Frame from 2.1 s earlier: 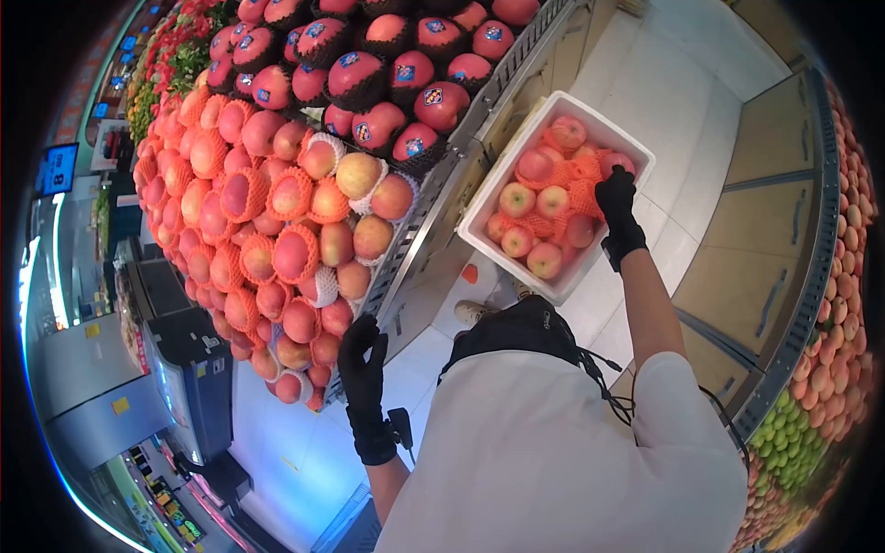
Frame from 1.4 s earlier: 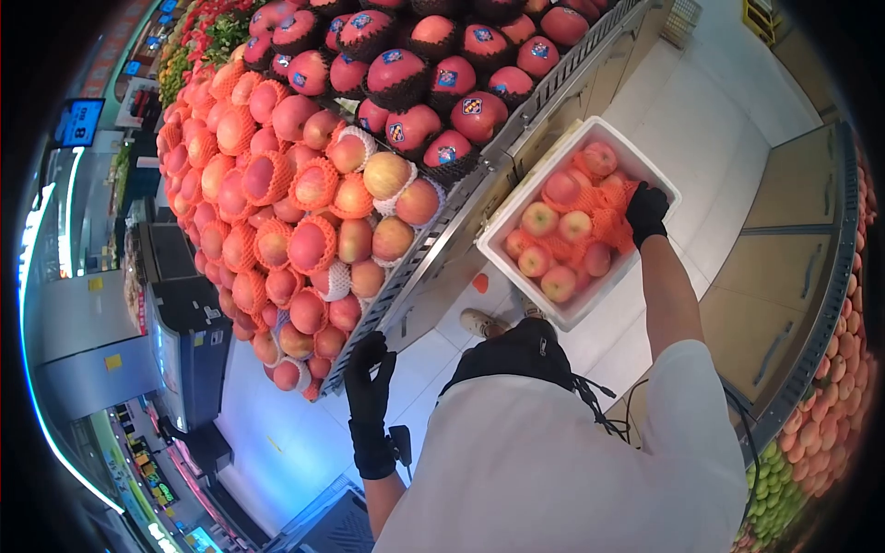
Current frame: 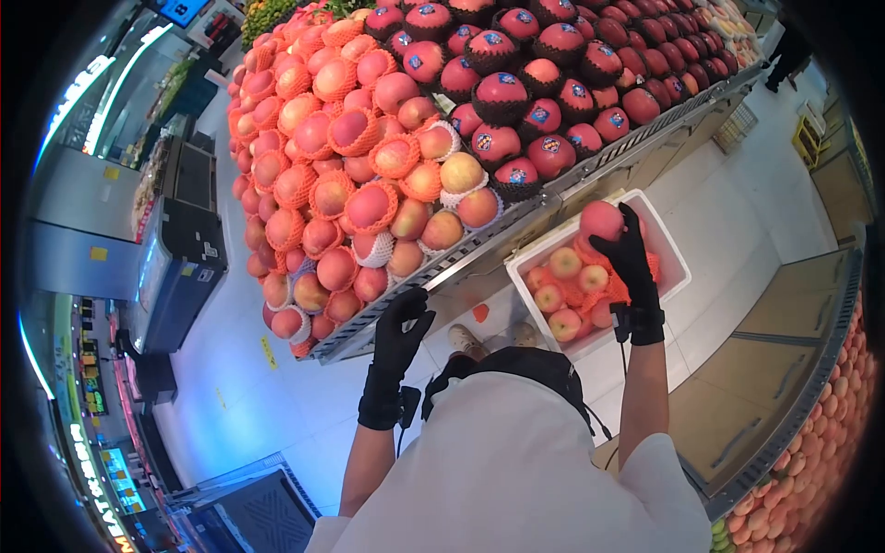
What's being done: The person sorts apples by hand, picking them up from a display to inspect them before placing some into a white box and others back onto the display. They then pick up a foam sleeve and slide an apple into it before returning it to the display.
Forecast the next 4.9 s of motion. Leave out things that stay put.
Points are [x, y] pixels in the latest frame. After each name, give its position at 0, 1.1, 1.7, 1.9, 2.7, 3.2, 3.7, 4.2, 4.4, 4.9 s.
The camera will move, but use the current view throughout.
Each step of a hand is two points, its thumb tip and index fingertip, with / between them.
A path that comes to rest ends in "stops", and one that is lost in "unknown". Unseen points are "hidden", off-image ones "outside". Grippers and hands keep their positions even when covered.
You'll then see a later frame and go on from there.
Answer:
red apple: [600, 223] [444, 273] [435, 280] [435, 276] [457, 257] [411, 275] [437, 256] [426, 259] [420, 265] [431, 248]
left hand: [433, 317]/[423, 291] [468, 301]/[418, 248] [457, 311]/[407, 255] [453, 313]/[418, 256] [442, 289]/[418, 251] [399, 293]/[409, 264] [411, 283]/[410, 263] [403, 276]/[414, 250] [404, 278]/[412, 247] [422, 274]/[415, 250]
right hand: [592, 241]/[619, 204] [462, 306]/[474, 232] [444, 313]/[446, 247] [457, 305]/[453, 244] [454, 268]/[466, 230] [444, 274]/[441, 246] [459, 254]/[459, 228] [460, 255]/[460, 228] [442, 274]/[429, 248] [440, 254]/[454, 217]

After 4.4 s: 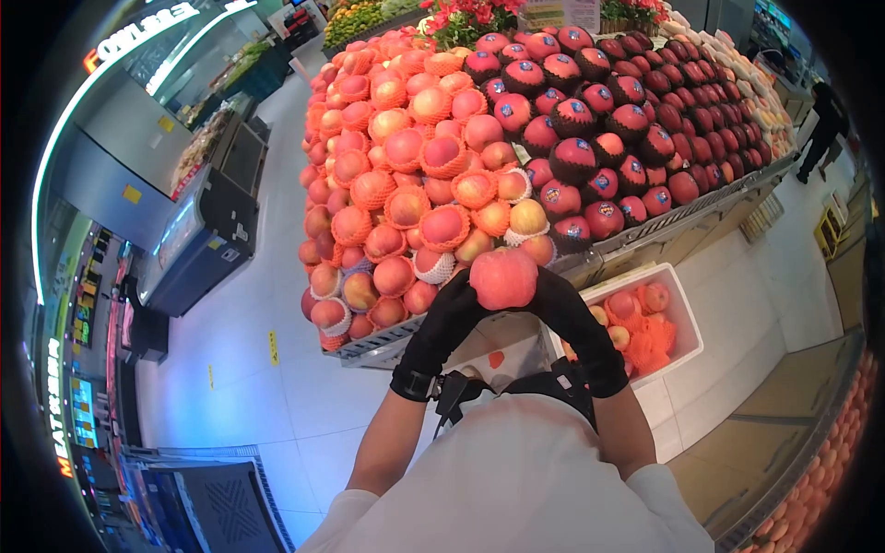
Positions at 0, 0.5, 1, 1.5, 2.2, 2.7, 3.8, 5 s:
red apple: [503, 278] [507, 269] [494, 277] [501, 286] [470, 277] [460, 295] [421, 318] [433, 307]
left hand: [488, 285]/[494, 263] [501, 286]/[493, 267] [510, 309]/[475, 252] [514, 328]/[482, 257] [483, 287]/[480, 269] [428, 303]/[471, 300] [402, 332]/[431, 323] [398, 314]/[449, 311]
right hand: [527, 286]/[515, 265] [513, 276]/[528, 249] [523, 283]/[518, 256] [531, 294]/[527, 260] [525, 305]/[517, 288] [577, 333]/[569, 317] [652, 341]/[659, 334] [679, 322]/[673, 323]

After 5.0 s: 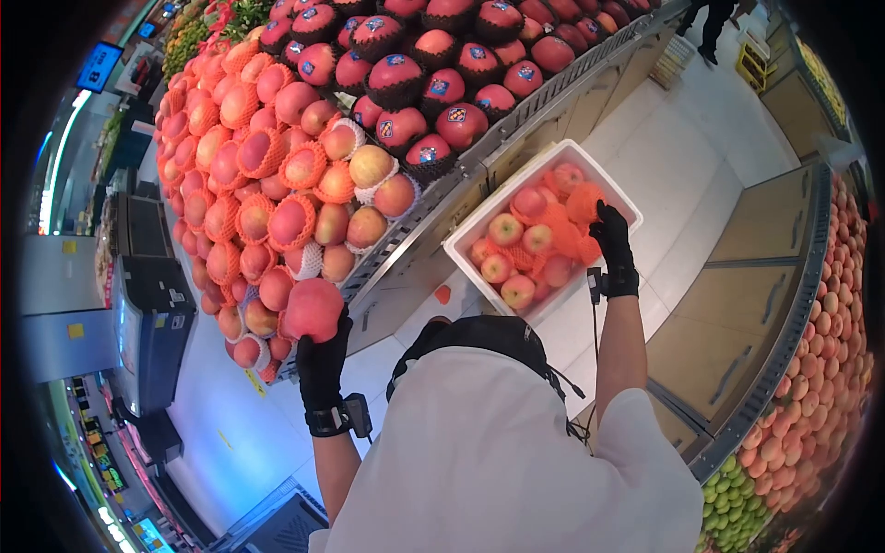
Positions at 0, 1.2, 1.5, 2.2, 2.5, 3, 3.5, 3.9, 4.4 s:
red apple: [312, 310] [270, 328] [259, 329] [237, 330] [243, 312] [218, 326] [203, 336] [205, 330] [217, 322]
orange foam net sleeve: [585, 203] [486, 182] [421, 188] [254, 257] [231, 286] [221, 294] [208, 317] [197, 309] [212, 305]
left hand: [285, 334]/[330, 305] [252, 351]/[282, 317] unknown
right hand: [600, 203]/[594, 206] [496, 187]/[488, 165] [423, 189]/[418, 173] [262, 263]/[250, 248] [244, 287]/[225, 271] [225, 284]/[216, 268] [215, 298]/[220, 291] [217, 306]/[217, 299] [237, 303]/[238, 290]

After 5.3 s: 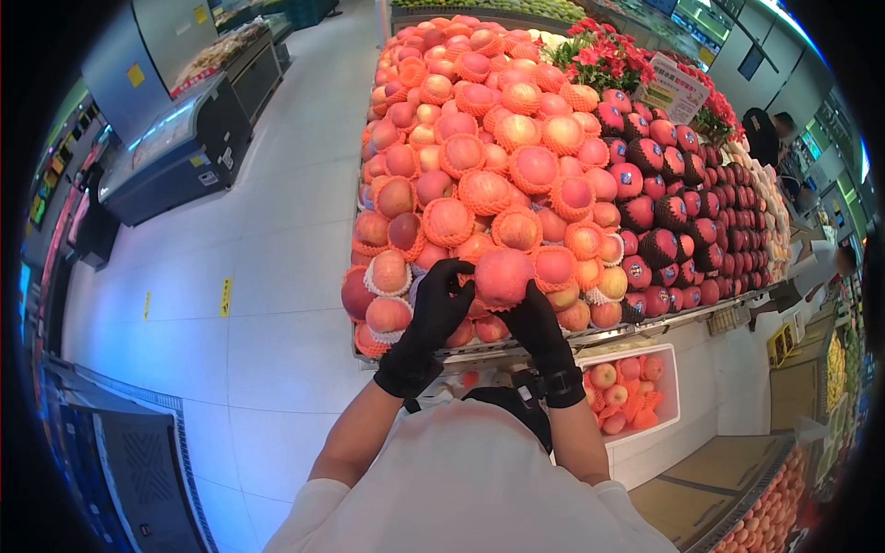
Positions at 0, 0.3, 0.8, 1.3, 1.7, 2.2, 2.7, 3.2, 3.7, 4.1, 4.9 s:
red apple: [503, 276] [507, 283] [517, 280] [515, 283] [521, 285] [521, 283] [512, 286] [509, 294] [491, 292] [482, 282] [470, 285]
orange foam net sleeve: [501, 257] [504, 258] [492, 285] [517, 259] [523, 260] [523, 261] [517, 262] [511, 272] [491, 281] [481, 294] [478, 286]
left hand: [472, 288]/[470, 267] [480, 295]/[482, 267] [481, 296]/[482, 263] [492, 301]/[496, 260] [499, 306]/[504, 264] [495, 302]/[497, 255] [488, 308]/[488, 262] [475, 316]/[480, 283] [475, 295]/[470, 257] [460, 281]/[464, 257] [475, 297]/[466, 264]
right hand: [501, 303]/[500, 287] [511, 297]/[512, 276] [536, 283]/[510, 274] [509, 302]/[534, 269] [512, 308]/[541, 267] [510, 303]/[540, 267] [488, 311]/[534, 263] [480, 316]/[535, 267] [492, 306]/[518, 264] [505, 296]/[511, 272] [504, 297]/[505, 271]

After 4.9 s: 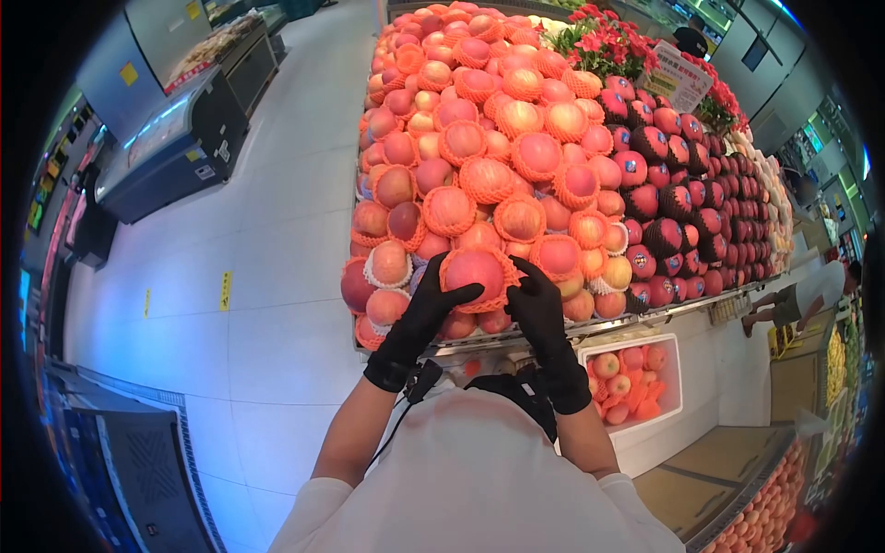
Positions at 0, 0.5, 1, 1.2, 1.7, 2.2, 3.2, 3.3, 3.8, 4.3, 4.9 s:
red apple: [473, 276] [476, 274] [488, 277] [487, 282] [497, 274] [512, 285] [573, 259] [575, 251] [559, 173] [482, 52] [490, 44]
orange foam net sleeve: [481, 278] [477, 263] [488, 290] [487, 293] [498, 264] [514, 282] [577, 261] [578, 253] [558, 176] [484, 55] [493, 47]
left hand: [479, 289]/[469, 255] [491, 303]/[460, 239] [496, 314]/[466, 241] [492, 315]/[464, 243] [499, 321]/[468, 244] [519, 320]/[513, 246] [581, 289]/[577, 223] [590, 283]/[583, 217] [562, 203]/[563, 144] [492, 78]/[479, 33] [487, 60]/[493, 27]
right hand: [509, 289]/[509, 262] [518, 286]/[517, 258] [483, 312]/[521, 244] [475, 319]/[511, 245] [506, 283]/[499, 261] [541, 272]/[516, 265] [599, 256]/[579, 282] [603, 255]/[583, 273] [615, 254]/[599, 252] [618, 256]/[603, 253] [626, 250]/[611, 247]

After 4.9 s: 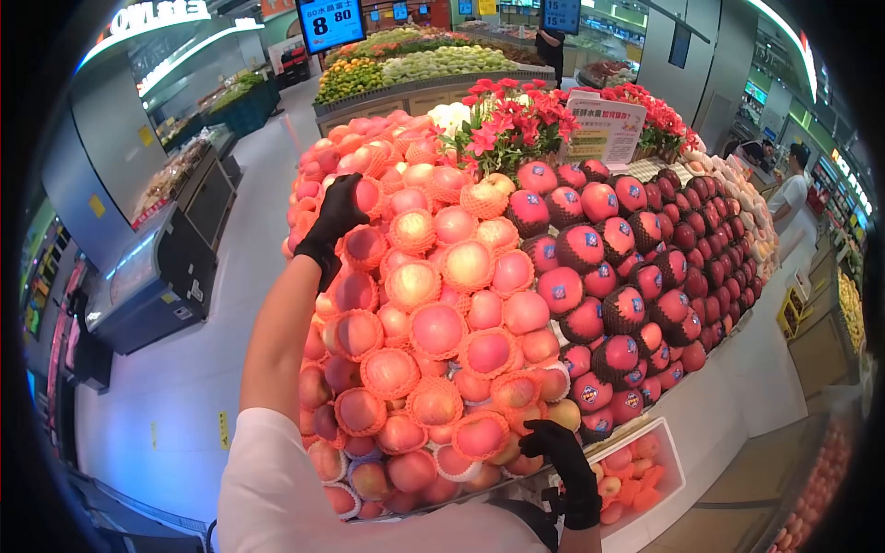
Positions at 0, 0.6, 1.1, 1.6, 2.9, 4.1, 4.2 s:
left hand: [366, 218]/[361, 174] [364, 228]/[342, 194] [332, 250]/[327, 236] [322, 379]/[317, 356] [403, 509]/[404, 486] [524, 526]/[528, 509] [525, 529]/[529, 511]
right hand: [545, 430]/[531, 424] [540, 433]/[532, 427] [541, 440]/[544, 452] [522, 467]/[527, 470] [521, 506]/[529, 516] [612, 526]/[609, 524] [608, 523]/[605, 522]

